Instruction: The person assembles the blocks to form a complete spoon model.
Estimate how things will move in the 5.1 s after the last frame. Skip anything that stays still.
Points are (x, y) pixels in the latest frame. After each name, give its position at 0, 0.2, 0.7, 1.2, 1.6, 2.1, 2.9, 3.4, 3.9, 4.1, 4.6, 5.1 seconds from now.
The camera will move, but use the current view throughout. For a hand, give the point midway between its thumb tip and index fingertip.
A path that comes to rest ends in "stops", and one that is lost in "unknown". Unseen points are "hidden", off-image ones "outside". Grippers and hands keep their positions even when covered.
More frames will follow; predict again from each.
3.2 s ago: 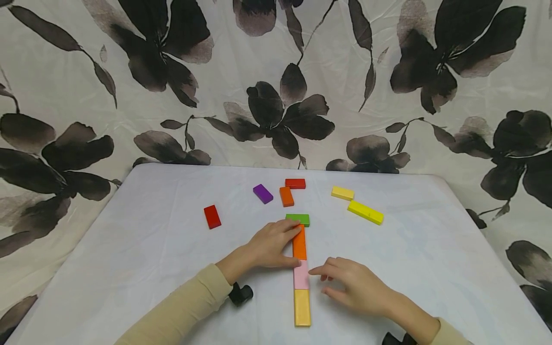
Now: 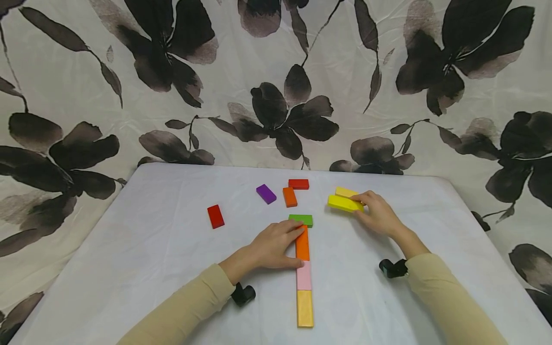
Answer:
long bright yellow block: (346, 204) (336, 202) (313, 204) (301, 207) stops
right hand: (344, 205) (334, 203) (311, 204) (301, 207) (299, 208) (299, 208) (301, 208) (304, 210) (303, 210) (304, 208) (324, 194) (341, 191)

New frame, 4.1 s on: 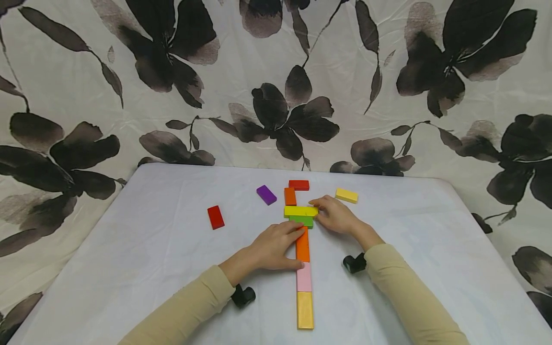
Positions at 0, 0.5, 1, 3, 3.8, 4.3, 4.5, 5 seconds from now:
small pale yellow block: (347, 196) (347, 196) (347, 195) (336, 194) (324, 195) (319, 195) stops
right hand: (305, 209) (324, 194) (342, 192) (331, 194) (318, 197) (313, 197) stops

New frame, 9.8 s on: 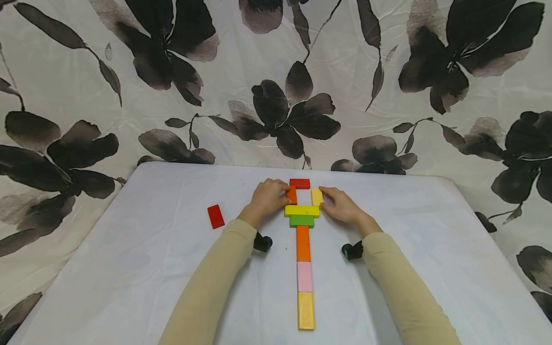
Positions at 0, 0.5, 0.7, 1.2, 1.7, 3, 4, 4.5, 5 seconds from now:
left hand: (282, 194) (281, 192) (281, 192) (280, 190) (278, 193) (277, 197) (271, 193) (262, 192) (256, 192)

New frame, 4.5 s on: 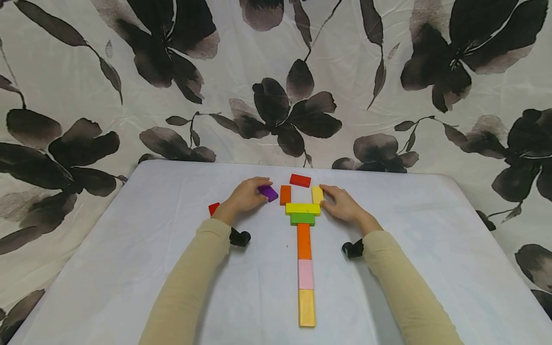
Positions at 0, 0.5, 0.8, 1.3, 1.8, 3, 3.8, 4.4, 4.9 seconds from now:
purple block: (268, 193) (267, 193) (266, 193) (264, 193) (264, 191) (296, 192) (301, 196) stops
left hand: (262, 190) (257, 191) (255, 191) (255, 191) (255, 190) (285, 191) (291, 194) stops

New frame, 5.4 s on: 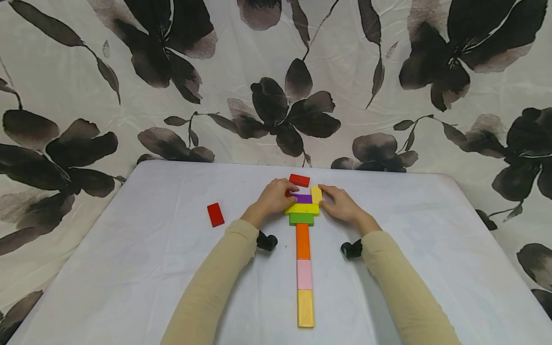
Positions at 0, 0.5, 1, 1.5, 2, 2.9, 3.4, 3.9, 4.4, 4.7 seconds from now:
left hand: (290, 194) (285, 180) (288, 179) (289, 179) (289, 179) (291, 179) (290, 184) (290, 186) stops

